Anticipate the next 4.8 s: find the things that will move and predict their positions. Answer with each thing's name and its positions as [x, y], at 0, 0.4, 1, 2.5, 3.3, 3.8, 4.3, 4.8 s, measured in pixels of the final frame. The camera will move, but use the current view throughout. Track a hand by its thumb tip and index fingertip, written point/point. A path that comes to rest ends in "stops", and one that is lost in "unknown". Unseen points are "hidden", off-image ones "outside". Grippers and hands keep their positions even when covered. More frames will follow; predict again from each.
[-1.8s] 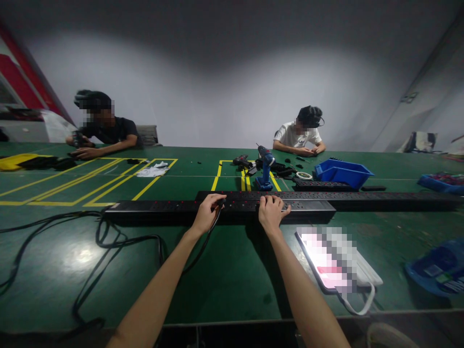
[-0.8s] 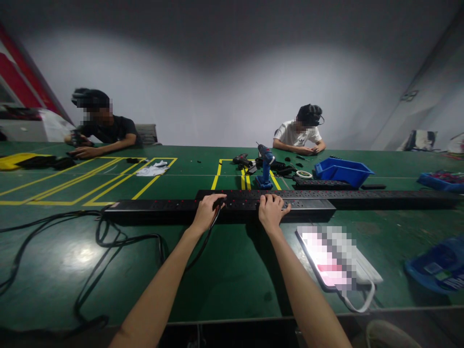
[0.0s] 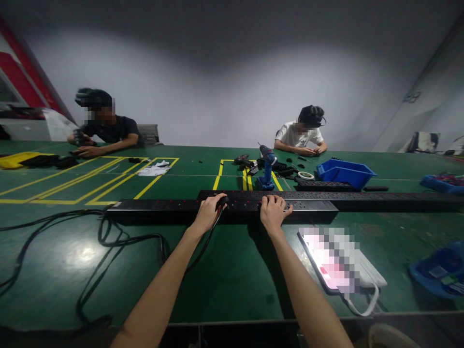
left hand: [225, 204]/[227, 195] [226, 204]/[227, 195] [225, 205]/[227, 196] [219, 181]/[218, 181] [240, 190]/[235, 187] [217, 195]/[223, 189] [217, 204]/[222, 198] [218, 203]/[222, 201]
right hand: [267, 197]/[267, 197] [267, 197]/[267, 197] [256, 195]/[255, 195] [218, 190]/[221, 191] unknown

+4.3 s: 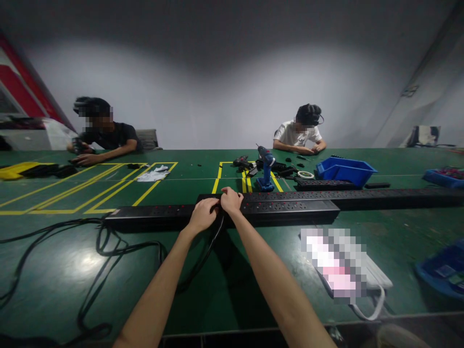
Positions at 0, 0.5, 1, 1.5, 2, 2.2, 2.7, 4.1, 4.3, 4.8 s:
right hand: [226, 194]/[221, 190] [232, 216]/[225, 211] [233, 218]/[227, 220] [231, 220]/[226, 222] [230, 221]/[226, 223] [230, 221]/[226, 223] [231, 219]/[225, 223] [221, 206]/[224, 215] [220, 207]/[223, 215] [220, 210]/[224, 218]

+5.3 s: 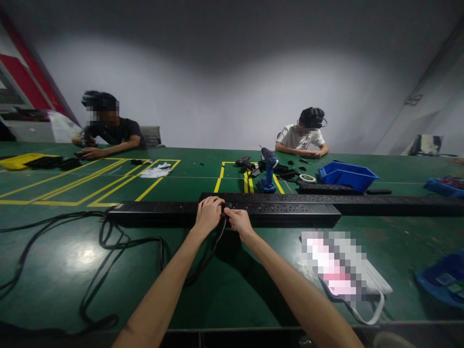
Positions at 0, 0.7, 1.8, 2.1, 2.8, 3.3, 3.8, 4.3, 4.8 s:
black power plug with cord: [225, 210] [225, 209] [226, 208] [225, 209] [225, 209] [226, 202] [232, 211] [229, 224] [231, 228]
right hand: [225, 207]/[226, 216] [225, 208]/[226, 217] [225, 205]/[228, 217] [225, 207]/[226, 218] [225, 208]/[225, 217] [225, 203]/[222, 210] [230, 210]/[230, 219] [232, 223]/[235, 233] [252, 210]/[253, 215]

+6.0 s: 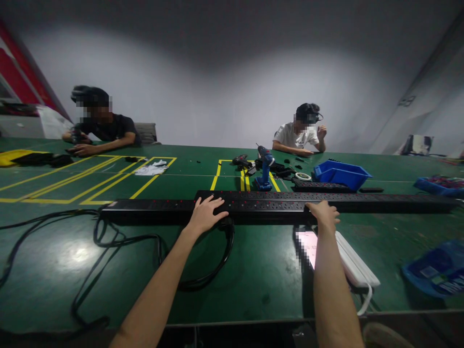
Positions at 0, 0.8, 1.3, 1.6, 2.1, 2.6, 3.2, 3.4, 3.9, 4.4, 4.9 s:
long black power strip: [226, 212] [224, 212] [218, 212] stops
right hand: [308, 202]/[323, 204] [303, 204]/[320, 205] [299, 204]/[316, 205] [299, 204]/[316, 205] [298, 204]/[315, 205] [297, 204]/[314, 205] [288, 199]/[296, 197] [287, 198]/[292, 197] [286, 197]/[292, 197] [286, 197]/[292, 197] [270, 196]/[269, 188]

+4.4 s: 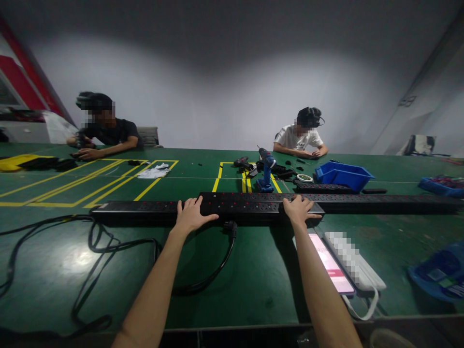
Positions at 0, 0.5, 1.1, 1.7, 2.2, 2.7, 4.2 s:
black power plug with cord: [230, 227] [230, 227] [232, 229] [219, 205] [221, 204] stops
left hand: [216, 214]/[202, 196] [225, 214]/[232, 205] [229, 230]/[239, 224] [221, 207]/[225, 198] [226, 206]/[225, 199] stops
right hand: [288, 199]/[294, 198] [272, 198]/[270, 190] [246, 213]/[241, 212] stops

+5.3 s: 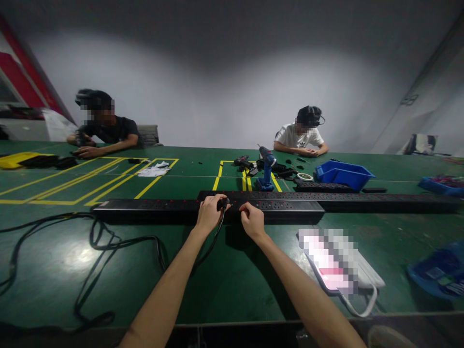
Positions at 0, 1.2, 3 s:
left hand: [229, 204]/[227, 198] [221, 206]/[221, 198] [224, 180]/[224, 180]
right hand: [245, 211]/[240, 211] [222, 186]/[220, 187] unknown

